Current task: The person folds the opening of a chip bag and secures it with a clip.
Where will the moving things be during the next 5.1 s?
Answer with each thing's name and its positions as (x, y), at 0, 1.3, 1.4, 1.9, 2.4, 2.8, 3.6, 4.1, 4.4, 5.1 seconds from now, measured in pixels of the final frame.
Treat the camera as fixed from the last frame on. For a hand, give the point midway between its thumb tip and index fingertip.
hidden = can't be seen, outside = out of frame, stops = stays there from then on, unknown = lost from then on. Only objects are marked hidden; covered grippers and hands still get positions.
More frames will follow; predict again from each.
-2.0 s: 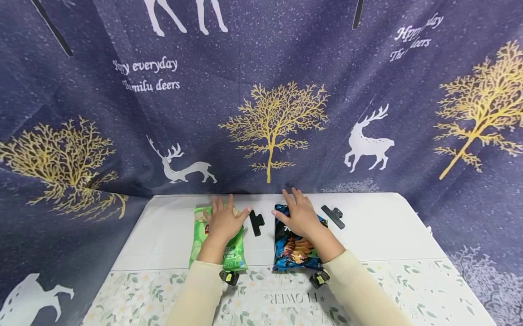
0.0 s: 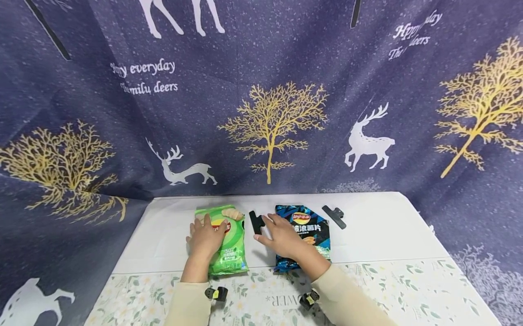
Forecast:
green Lay's chip bag: (222, 239) (222, 239) (222, 239) (223, 239) (224, 239) (224, 236) (225, 227) (225, 222) stops
left hand: (213, 219) (208, 221) (208, 221) (207, 220) (209, 217) (210, 214) (205, 205) unknown
right hand: (258, 227) (244, 243) (243, 244) (239, 246) (237, 244) (239, 241) (241, 232) (246, 228) (249, 225) (247, 223)

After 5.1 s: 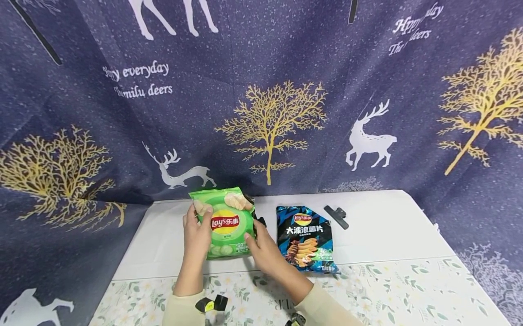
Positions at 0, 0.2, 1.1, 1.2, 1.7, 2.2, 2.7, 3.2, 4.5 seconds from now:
left hand: (198, 206) (198, 205) (195, 204) (193, 203) (204, 197) (226, 191) (231, 194) stops
right hand: (247, 226) (247, 225) (246, 220) (247, 221) (246, 220) (246, 221) (245, 219) (244, 213) (242, 211)

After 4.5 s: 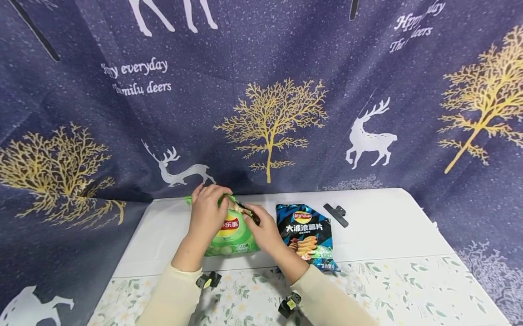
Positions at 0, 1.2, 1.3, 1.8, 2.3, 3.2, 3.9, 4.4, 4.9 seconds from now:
right hand: (242, 210) (240, 212) (240, 213) (239, 213) (240, 213) (249, 206) (255, 216) stops

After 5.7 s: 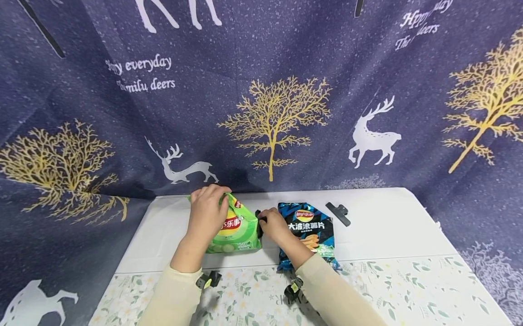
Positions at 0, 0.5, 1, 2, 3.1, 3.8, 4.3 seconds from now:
black bag clip: (259, 221) (260, 221) (258, 219) (255, 211) (252, 205) stops
right hand: (258, 220) (258, 213) (260, 214) (258, 209) (256, 203) stops

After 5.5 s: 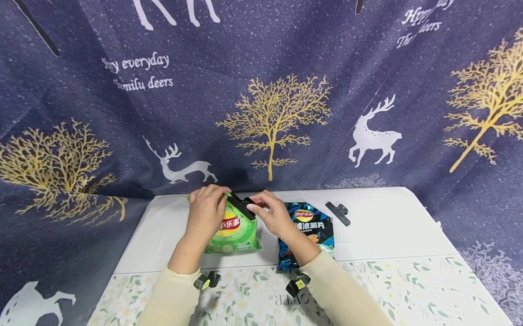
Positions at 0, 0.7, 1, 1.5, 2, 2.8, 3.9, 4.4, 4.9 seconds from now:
left hand: (227, 194) (228, 194) (228, 193) (223, 191) (213, 188) (191, 196) (202, 204) stops
right hand: (247, 204) (245, 204) (245, 204) (245, 204) (247, 203) (248, 203) (253, 216) (252, 218) (252, 221)

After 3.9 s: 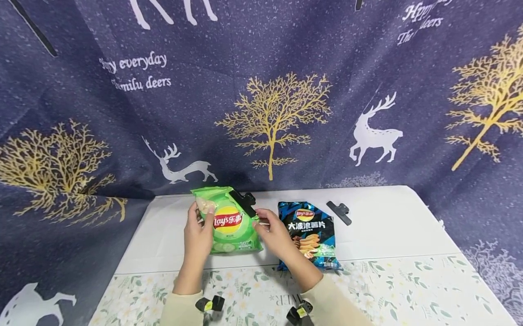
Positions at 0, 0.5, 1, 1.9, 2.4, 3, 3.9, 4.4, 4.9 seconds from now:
left hand: (202, 204) (204, 204) (206, 205) (204, 209) (208, 213) (210, 216) stops
right hand: (253, 216) (252, 218) (252, 221) (250, 226) (249, 229) (244, 235) (243, 236) (244, 236) (247, 232)

